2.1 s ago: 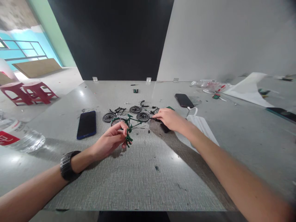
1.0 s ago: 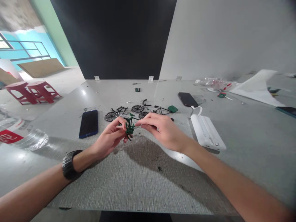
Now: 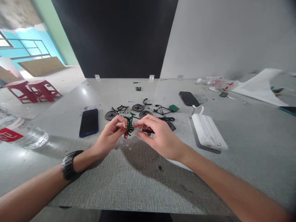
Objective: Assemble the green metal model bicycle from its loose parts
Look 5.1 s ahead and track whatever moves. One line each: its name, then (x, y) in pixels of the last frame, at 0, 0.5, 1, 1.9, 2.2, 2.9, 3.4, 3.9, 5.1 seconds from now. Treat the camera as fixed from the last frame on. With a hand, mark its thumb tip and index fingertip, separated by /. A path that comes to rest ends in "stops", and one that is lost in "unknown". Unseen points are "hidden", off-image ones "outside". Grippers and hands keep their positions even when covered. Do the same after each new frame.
small screwdriver: (145, 130) (145, 129) (142, 128) (139, 129) (138, 131) (147, 132) (147, 132) (148, 135) (146, 130)
left hand: (128, 126)/(125, 128) (128, 126)/(124, 128) (129, 124)/(125, 124) (129, 126)/(127, 125) (128, 128)/(127, 127) (125, 133)/(128, 134) (126, 132)/(129, 132) (126, 134)/(129, 137) (130, 131)/(131, 133)
right hand: (137, 131)/(133, 129) (138, 129)/(135, 126) (139, 129)/(136, 127) (141, 130)/(136, 131) (142, 131)/(136, 132) (139, 134)/(138, 136) (140, 134)/(139, 135) (139, 135)/(140, 138) (139, 134)/(134, 128)

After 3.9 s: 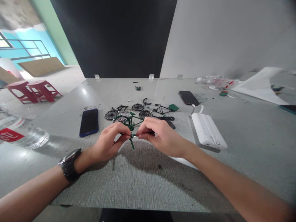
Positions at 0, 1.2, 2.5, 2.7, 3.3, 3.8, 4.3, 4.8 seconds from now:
right hand: (138, 134)/(140, 137) (138, 133)/(134, 128) (140, 130)/(136, 128) (140, 130)/(136, 128) (140, 131)/(136, 129) (139, 132)/(137, 131) stops

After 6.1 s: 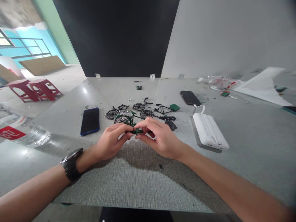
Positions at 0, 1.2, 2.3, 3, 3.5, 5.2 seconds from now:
green model bicycle: (132, 125) (132, 120) (128, 118) (130, 119) (131, 121) (137, 123)
small screwdriver: (149, 132) (156, 120) (158, 118) (158, 116) (158, 115) (160, 118)
left hand: (131, 131)/(133, 135) (126, 122)/(122, 115) (129, 123)/(129, 116) (130, 126)/(130, 118) (131, 128)/(132, 121) unknown
right hand: (137, 137)/(136, 130) (147, 119)/(150, 121) (150, 116)/(148, 113) (150, 116)/(148, 108) (152, 117)/(148, 110) (149, 116)/(146, 113)

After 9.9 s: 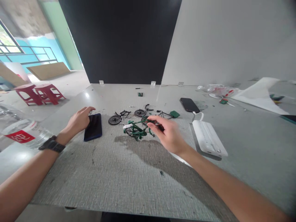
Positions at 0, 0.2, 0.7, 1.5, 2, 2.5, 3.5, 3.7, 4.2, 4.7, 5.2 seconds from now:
green model bicycle: (137, 129) (137, 130) (136, 130) (136, 130) (137, 129) (138, 132) (132, 142) (131, 144) (130, 152) (128, 142) (128, 140)
small screwdriver: (159, 126) (158, 126) (158, 126) (158, 126) (159, 126) (160, 129) (156, 132) (153, 133) (144, 143) (151, 135) (148, 143)
left hand: (88, 116)/(95, 109) (87, 114)/(95, 111) (87, 116)/(93, 106) (91, 116)/(97, 109) (106, 119)/(110, 112) (146, 133)/(144, 128) (140, 136)/(137, 135) (142, 137)/(139, 137) (143, 139)/(139, 143) (134, 125)/(134, 133) (132, 122)/(133, 131)
right hand: (148, 125)/(146, 121) (148, 125)/(146, 121) (148, 125)/(146, 122) (148, 126)/(145, 122) (148, 125)/(146, 122) (148, 128)/(147, 124) (144, 130)/(143, 129) (146, 130)/(143, 128) (145, 134)/(139, 132) (143, 132)/(139, 126) (139, 139)/(135, 134)

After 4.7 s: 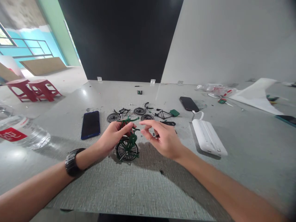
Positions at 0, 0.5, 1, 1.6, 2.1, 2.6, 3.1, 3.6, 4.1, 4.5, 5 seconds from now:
green model bicycle: (128, 141) (128, 139) (123, 133) (135, 133) (142, 135) (140, 135) (136, 134) (123, 130) (122, 127) (123, 127) (121, 123)
small screwdriver: (153, 134) (149, 143) (159, 133) (154, 136) (153, 138) (153, 138) (153, 138) (155, 134) (140, 160) (138, 160) (139, 156)
left hand: (135, 123)/(134, 132) (132, 121)/(133, 130) (134, 129)/(131, 129) (140, 133)/(131, 137) (143, 139)/(136, 141) (144, 139)/(138, 137) (136, 136)/(134, 137) (134, 121)/(131, 125) (127, 113)/(125, 117) (128, 114)/(127, 118) (129, 118)/(127, 119)
right hand: (144, 131)/(140, 125) (140, 138)/(136, 132) (147, 126)/(144, 119) (141, 135)/(140, 130) (144, 140)/(145, 136) (143, 139)/(145, 135) (141, 137)/(140, 131) (145, 129)/(146, 123) (130, 157)/(124, 149) (130, 159)/(119, 150) (133, 152)/(128, 151)

